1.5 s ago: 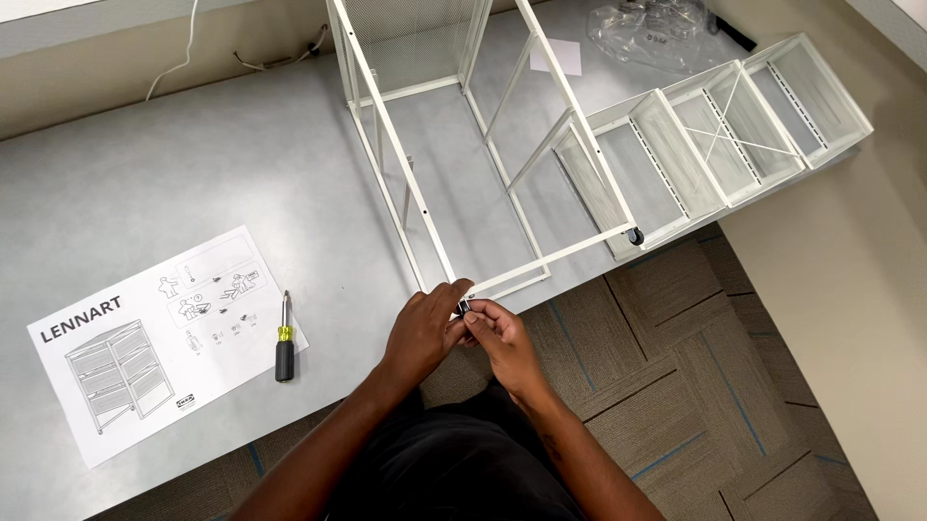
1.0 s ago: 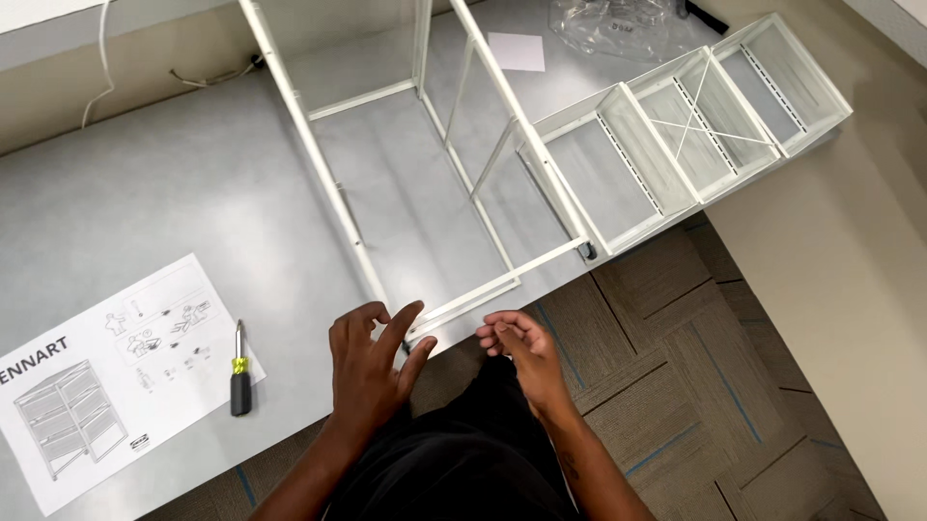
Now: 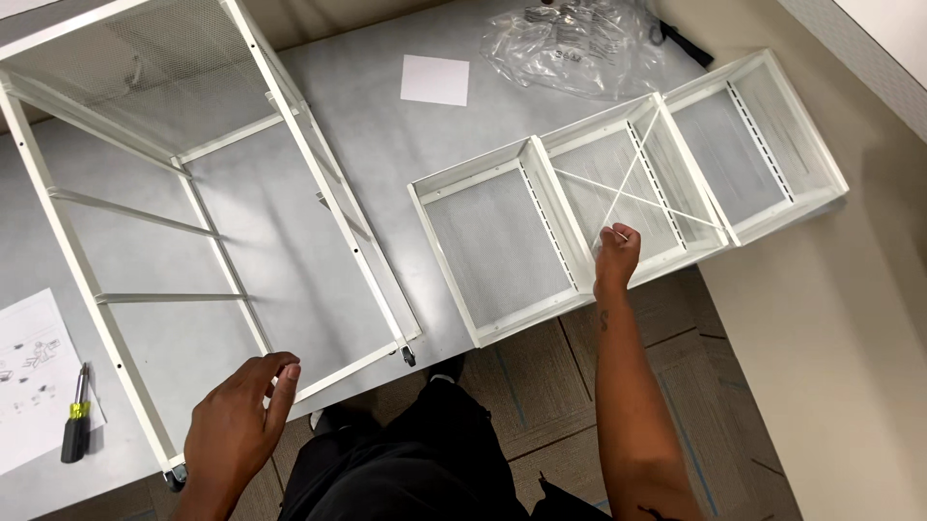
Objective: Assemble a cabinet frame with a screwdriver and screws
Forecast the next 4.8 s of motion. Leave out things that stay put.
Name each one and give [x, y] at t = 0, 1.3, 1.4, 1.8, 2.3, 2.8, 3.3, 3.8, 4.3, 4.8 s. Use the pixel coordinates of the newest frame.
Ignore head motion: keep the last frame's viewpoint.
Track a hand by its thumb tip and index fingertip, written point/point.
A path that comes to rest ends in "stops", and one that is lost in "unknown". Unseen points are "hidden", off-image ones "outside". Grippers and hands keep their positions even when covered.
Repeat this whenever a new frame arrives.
white X-shaped cross brace: [620, 192] [644, 202] [616, 225] [292, 282] [182, 248] [201, 220] [209, 208] [203, 212] [203, 212] [183, 210]
black and yellow screwdriver: [78, 417] [78, 417] [78, 417] [78, 417] [78, 417] [78, 417] [90, 406] stops
left hand: [289, 371]/[295, 371] [274, 395]/[255, 424] [270, 403]/[250, 430] [259, 463]/[256, 438] outside/[111, 506] [97, 441]/[97, 428] [112, 434]/[102, 412] [119, 439]/[107, 412] stops
right hand: [607, 229]/[614, 226] [636, 209]/[657, 190] [610, 226]/[603, 207] [274, 261]/[266, 288] [158, 242]/[185, 263] [183, 216]/[208, 245] [183, 210]/[220, 226] [184, 215]/[211, 236] [185, 215]/[213, 234] [164, 215]/[190, 241]

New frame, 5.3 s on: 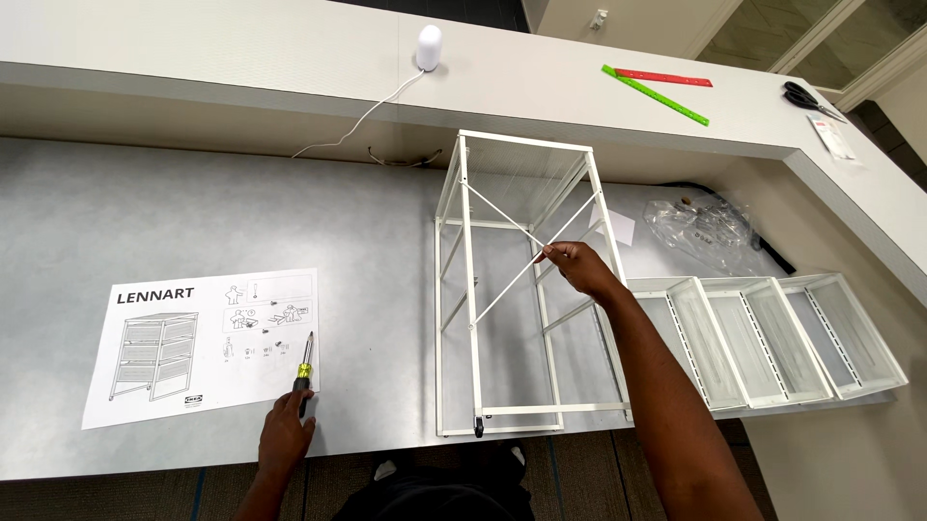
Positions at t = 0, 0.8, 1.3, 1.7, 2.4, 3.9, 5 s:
white X-shaped cross brace: [545, 247] [545, 255] [564, 246] [543, 255] [542, 249] [544, 248] [549, 244]
right hand: [544, 247]/[535, 265] [546, 256]/[541, 268] [563, 248]/[550, 259] [542, 255]/[531, 271] [540, 249]/[532, 268] [544, 249]/[538, 262] [633, 360]/[625, 352]

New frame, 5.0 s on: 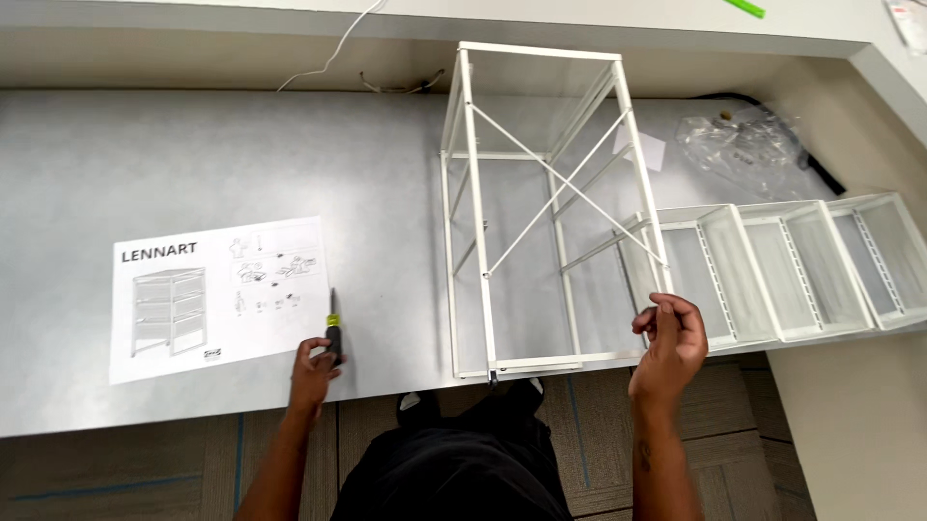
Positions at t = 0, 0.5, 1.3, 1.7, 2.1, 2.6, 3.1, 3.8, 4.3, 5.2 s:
black and yellow screwdriver: [333, 326] [389, 328] [495, 386] [542, 372] [538, 404] [517, 427] [520, 403] [540, 377] [551, 382] [543, 378]
small metal screw: [274, 284] [274, 284] [274, 284] [274, 284] hidden hidden hidden [473, 313] [485, 321] [489, 327]
left hand: [330, 356]/[327, 342] [397, 381]/[380, 342] [508, 469]/[501, 430] [350, 352]/[349, 350] [299, 315]/[297, 295] [305, 306]/[307, 302] [421, 316]/[423, 309] [456, 326]/[460, 320] [462, 326]/[466, 326] [467, 334]/[470, 330]
right hand: [663, 306]/[654, 298] [516, 348]/[505, 343] [526, 417]/[514, 382] [579, 404]/[571, 372] [571, 443]/[567, 414] [550, 469]/[546, 442] [554, 441]/[551, 413] [574, 412]/[568, 387] [583, 420]/[580, 394] [567, 419]/[572, 384]

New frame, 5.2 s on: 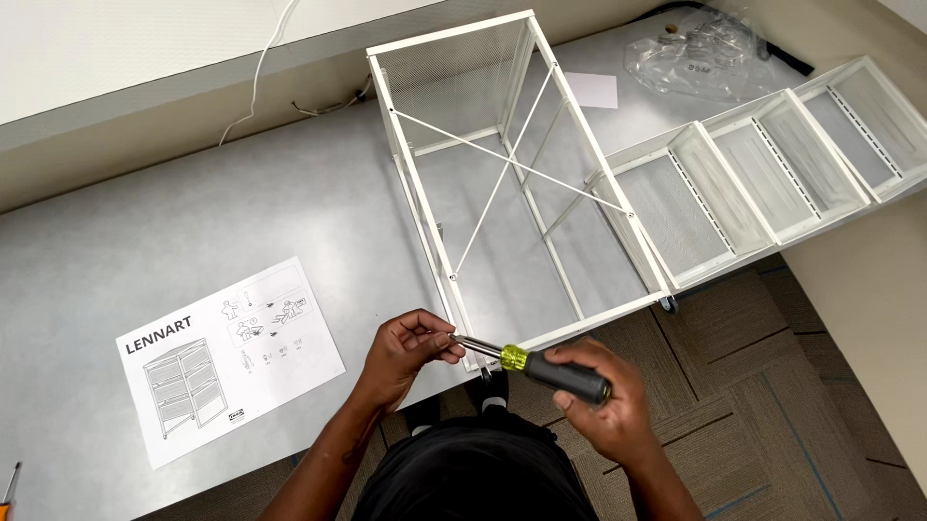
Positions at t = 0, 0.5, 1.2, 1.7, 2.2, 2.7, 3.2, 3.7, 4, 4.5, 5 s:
black and yellow screwdriver: [527, 363] [522, 300] [483, 267] [473, 257] [457, 237] [446, 234] [455, 235] [455, 223] [458, 234] [464, 240] [454, 230]
small metal screw: [452, 337] [463, 288] [456, 273] [451, 273] hidden hidden hidden hidden hidden hidden hidden
left hand: [450, 338]/[452, 333] [461, 293]/[466, 284] [455, 276]/[457, 267] [447, 278]/[449, 269] [436, 262]/[450, 251] [454, 264]/[452, 232] [462, 264]/[469, 243] [462, 260]/[465, 224] [466, 259]/[461, 245] [466, 264]/[458, 239] [469, 254]/[454, 234]
right hand: [560, 397]/[557, 362] [547, 318]/[551, 290] [482, 278]/[479, 252] [465, 269]/[466, 245] [443, 254]/[454, 229] [425, 253]/[445, 227] [428, 253]/[455, 234] [434, 239]/[454, 210] [437, 255]/[450, 221] [450, 253]/[439, 216] [450, 246]/[449, 199]

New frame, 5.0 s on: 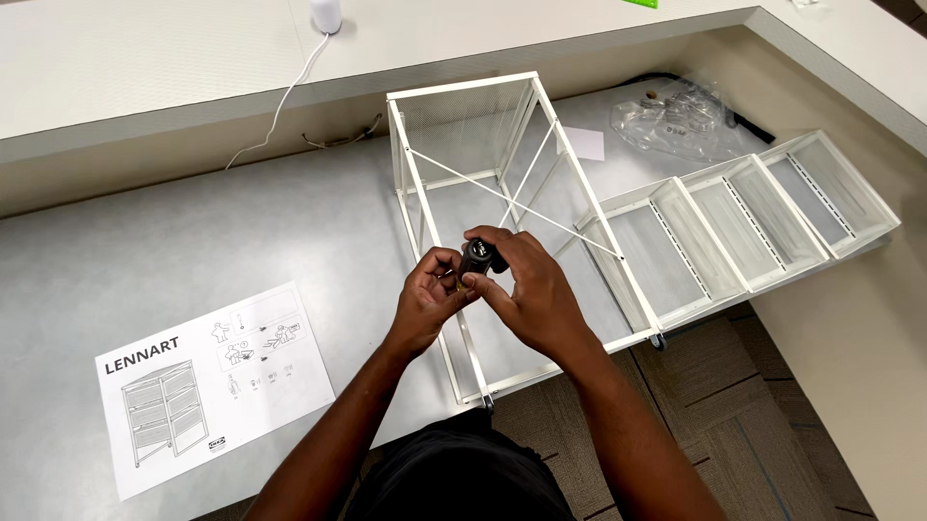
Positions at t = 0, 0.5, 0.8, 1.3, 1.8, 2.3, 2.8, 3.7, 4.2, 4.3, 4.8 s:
black and yellow screwdriver: [472, 265] [471, 274] [484, 270] [477, 272] [471, 280] [498, 291] [591, 370] [571, 395] [596, 376] [612, 370] [702, 303]
small metal screw: [271, 342] [271, 342] [271, 342] [271, 342] hidden hidden hidden hidden hidden hidden [604, 309]
left hand: [478, 288]/[464, 269] [484, 296]/[466, 283] [477, 297]/[477, 271] [466, 291]/[470, 275] [410, 302]/[411, 295] [279, 377]/[272, 364] [266, 369]/[264, 350] [280, 359]/[281, 358] [292, 349]/[287, 345] [332, 337]/[322, 335] [579, 329]/[563, 328]
right hand: [467, 279]/[469, 236] [460, 297]/[461, 255] [460, 272]/[493, 255] [465, 277]/[489, 249] [470, 256]/[470, 241] [510, 274]/[531, 264] [637, 346]/[644, 350] [611, 377]/[622, 375] [642, 359]/[648, 356] [658, 353]/[660, 348] [788, 290]/[758, 279]

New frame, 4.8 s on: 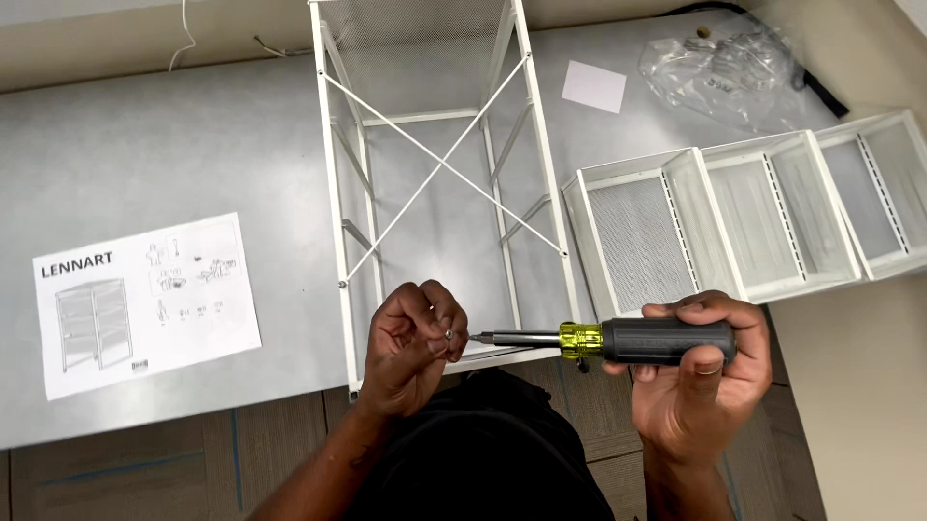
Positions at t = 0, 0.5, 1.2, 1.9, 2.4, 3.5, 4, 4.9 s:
black and yellow screwdriver: [603, 340] [634, 317] [653, 262] [645, 234] [637, 232] [634, 204] [644, 207] [650, 230]
small metal screw: [449, 334] [513, 325] [543, 275] [571, 246] [567, 239] hidden hidden [576, 250]
left hand: [446, 340]/[429, 335] [505, 329]/[487, 325] [533, 281]/[524, 274] [562, 250]/[574, 235] [561, 249]/[573, 238] [616, 233]/[615, 197] [603, 204]/[632, 199] [273, 317]/[278, 307]
right hand: [706, 357]/[690, 321] [730, 329]/[715, 295] [745, 256]/[720, 232] [660, 225]/[652, 201] [630, 234]/[615, 206] [613, 212]/[643, 184] [644, 211]/[642, 171] [665, 178]/[709, 216]

